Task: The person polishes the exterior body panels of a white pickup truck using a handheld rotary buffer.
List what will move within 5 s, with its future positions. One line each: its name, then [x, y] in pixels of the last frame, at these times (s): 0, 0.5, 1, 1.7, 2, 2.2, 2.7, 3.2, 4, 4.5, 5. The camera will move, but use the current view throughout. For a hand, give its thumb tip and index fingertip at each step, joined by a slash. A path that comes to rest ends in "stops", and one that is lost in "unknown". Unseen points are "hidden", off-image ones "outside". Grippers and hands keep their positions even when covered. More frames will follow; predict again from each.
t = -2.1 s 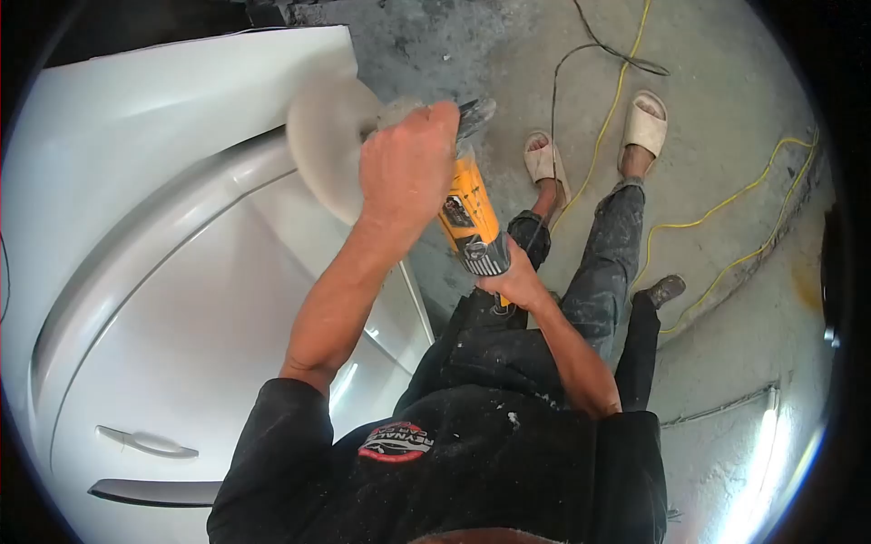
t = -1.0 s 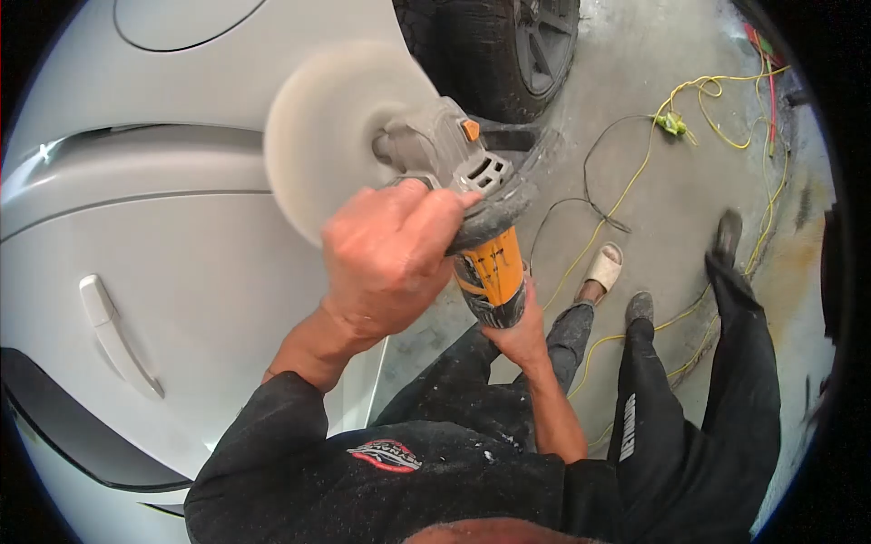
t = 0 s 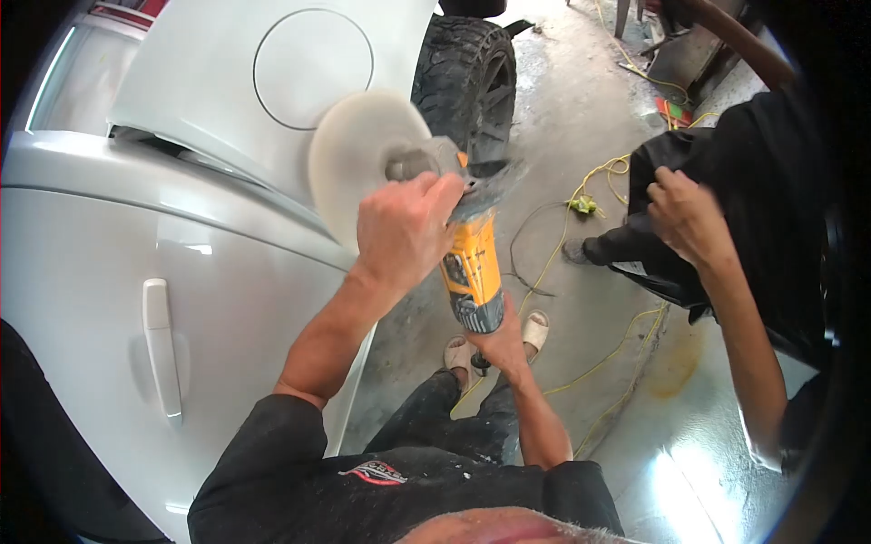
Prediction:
orange rotary buffer with wool pad: [442, 204] [426, 238] [436, 249] [455, 306] [422, 323] [414, 335] [395, 382] [398, 409] [519, 345] [547, 329] [606, 279]
left hand: [449, 213]/[442, 203] [428, 246]/[424, 232] [436, 269]/[427, 258] [468, 389]/[459, 382] [446, 403]/[434, 397] [440, 423]/[422, 417] [396, 472]/[377, 470] [402, 506]/[379, 508] [553, 420]/[528, 410] [588, 383]/[569, 362] [645, 284]/[615, 272]
right hand: [466, 328]/[487, 296] [456, 359]/[479, 322] [469, 368]/[492, 328] [500, 418]/[523, 362] [498, 424]/[509, 363] [501, 423]/[508, 364] [476, 450]/[487, 396] [487, 460]/[502, 406] [578, 411]/[592, 355] [614, 411]/[626, 352] [676, 337]/[658, 290]

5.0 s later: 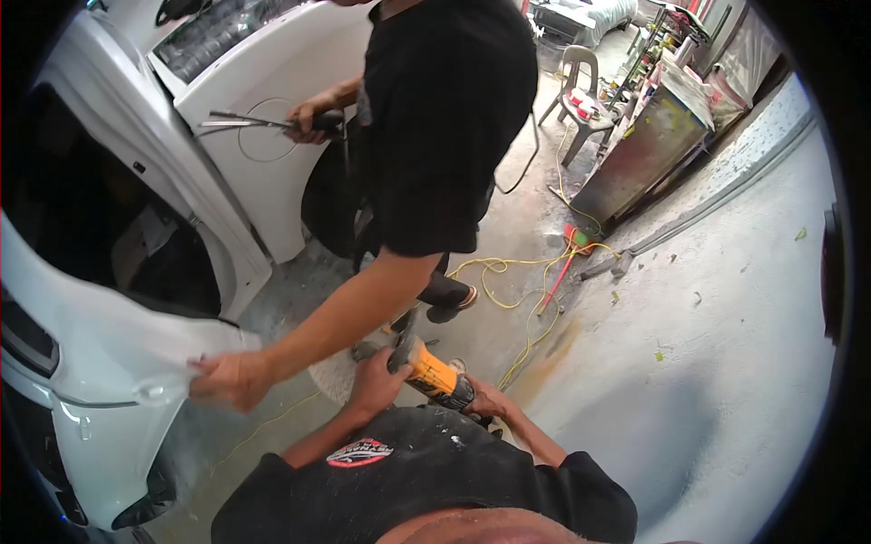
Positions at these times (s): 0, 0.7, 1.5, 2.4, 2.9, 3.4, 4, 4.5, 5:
orange rotary buffer with wool pad: [404, 359] [422, 356] [428, 340] [425, 359] [423, 369] [416, 372] stops
left hand: [410, 366]/[397, 355] [413, 353]/[397, 337] [443, 334]/[424, 334] [436, 355]/[422, 356] [433, 366]/[417, 370] [432, 363]/[413, 366] [426, 360]/[404, 363] [425, 358]/[407, 364] [426, 361]/[409, 370]
right hand: [463, 411]/[460, 378] [477, 389]/[467, 360] [510, 341]/[487, 320] [502, 345]/[471, 325] [501, 350]/[474, 335] [495, 343]/[472, 332] stops

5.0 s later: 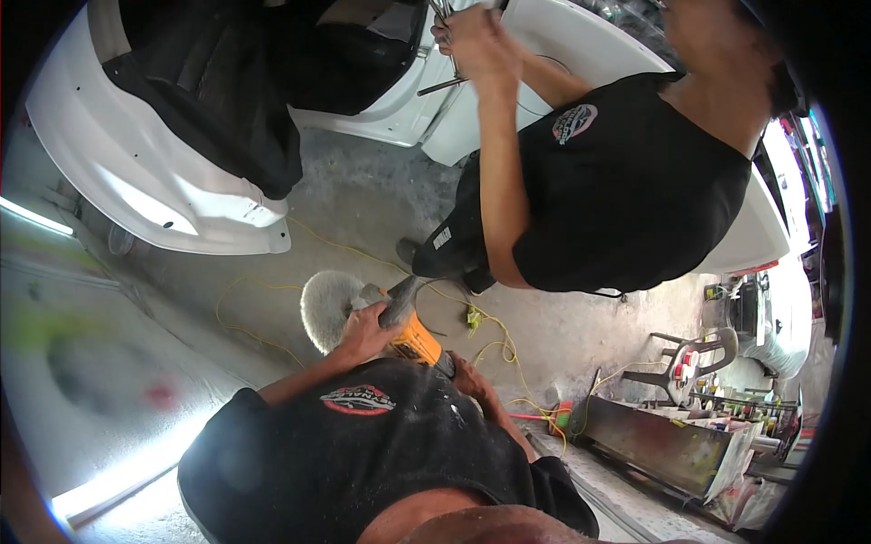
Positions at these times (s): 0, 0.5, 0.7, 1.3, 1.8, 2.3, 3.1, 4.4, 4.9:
left hand: [402, 326]/[386, 314] [402, 333]/[385, 320] [402, 335]/[386, 320] [405, 338]/[391, 321] [407, 333]/[398, 313] [412, 333]/[403, 316] stops

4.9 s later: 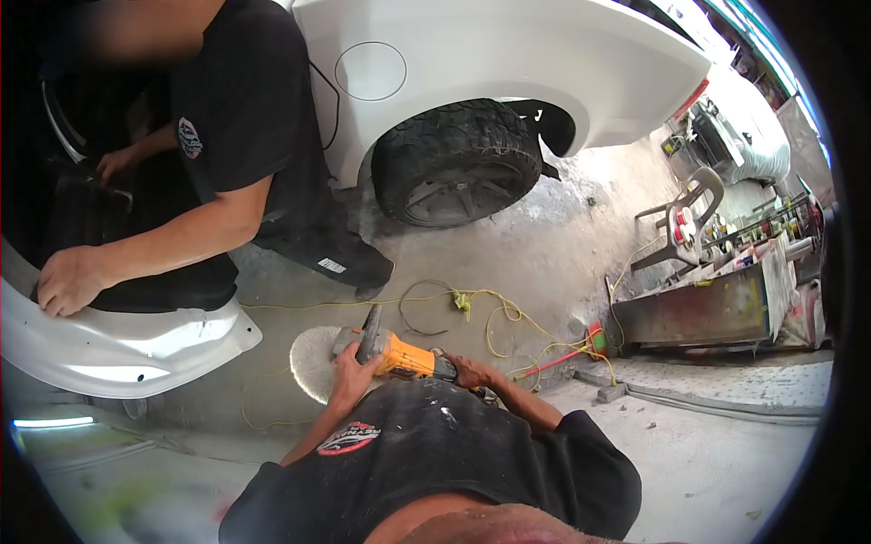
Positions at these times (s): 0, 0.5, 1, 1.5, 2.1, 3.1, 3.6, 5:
left hand: [381, 357]/[368, 348] [385, 356]/[372, 349] [385, 352]/[371, 350] [386, 351]/[374, 347] [387, 356]/[376, 347] [405, 347]/[391, 345] [404, 348]/[392, 348] [394, 363]/[385, 350]
right hand: [450, 386]/[441, 356] [447, 387]/[443, 358] [445, 379]/[442, 355] [448, 381]/[444, 355] [450, 386]/[446, 356] [460, 389]/[455, 359] [460, 388]/[454, 359] [464, 380]/[459, 353]

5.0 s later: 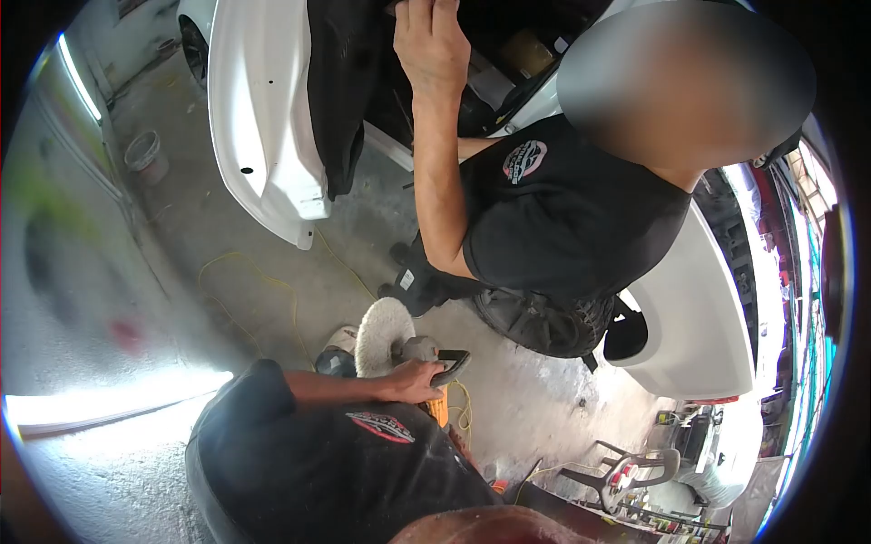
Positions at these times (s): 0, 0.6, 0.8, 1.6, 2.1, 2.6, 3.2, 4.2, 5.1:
orange rotary buffer with wool pad: [416, 356] [466, 386] [480, 393] [471, 390] [472, 398] [473, 408] [477, 400] stops
left hand: [441, 395]/[437, 379] [461, 432]/[471, 422] [461, 442]/[473, 432] [456, 444]/[467, 432] [458, 453]/[470, 440] [467, 456]/[471, 439] [457, 447]/[470, 435] [449, 444]/[460, 434] [453, 443]/[463, 431]
right hand: [435, 443]/[448, 421] [477, 393]/[491, 383] [486, 389]/[496, 386] [476, 391]/[478, 393] [477, 390]/[474, 396] [495, 386]/[480, 393] [487, 394]/[476, 402] [486, 388]/[479, 392] [491, 396]/[484, 396]

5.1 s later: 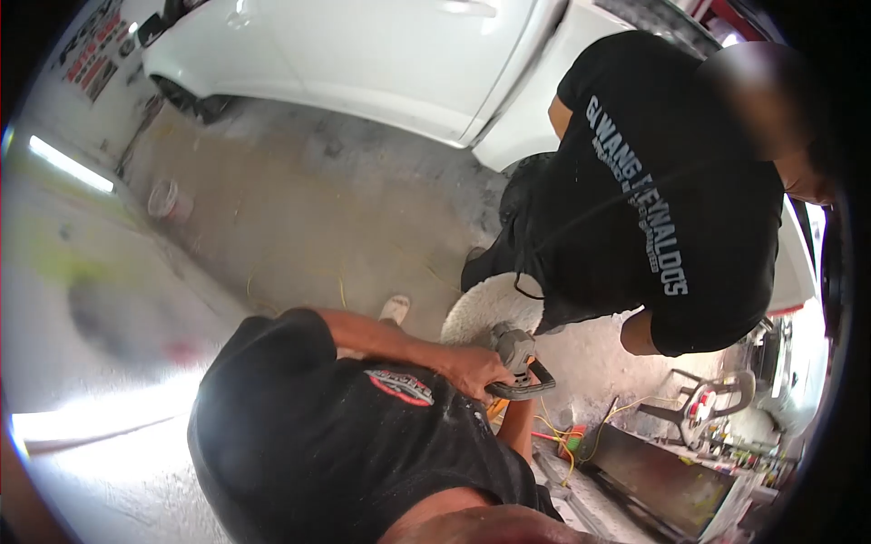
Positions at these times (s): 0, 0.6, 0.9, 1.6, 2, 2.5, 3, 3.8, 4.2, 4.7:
orange rotary buffer with wool pad: [509, 351] [509, 351] [505, 333] [568, 243] [631, 193] [627, 110] [667, 143] [613, 144] [565, 126] [578, 137]
left hand: [487, 402]/[497, 387] [486, 413]/[497, 395] [484, 404]/[495, 386] [585, 262]/[577, 245] [648, 192]/[647, 176] [628, 89]/[628, 75] [683, 128]/[691, 118] [630, 131]/[620, 111] [579, 113]/[569, 95] [584, 125]/[588, 117]
right hand: [533, 342]/[529, 342] [537, 351]/[532, 348] [512, 374]/[511, 365] [540, 352]/[521, 338] [543, 305]/[582, 282] [564, 209]/[604, 203] [599, 213]/[626, 219] [553, 223]/[586, 225] [484, 191]/[518, 202] [497, 193]/[527, 202]

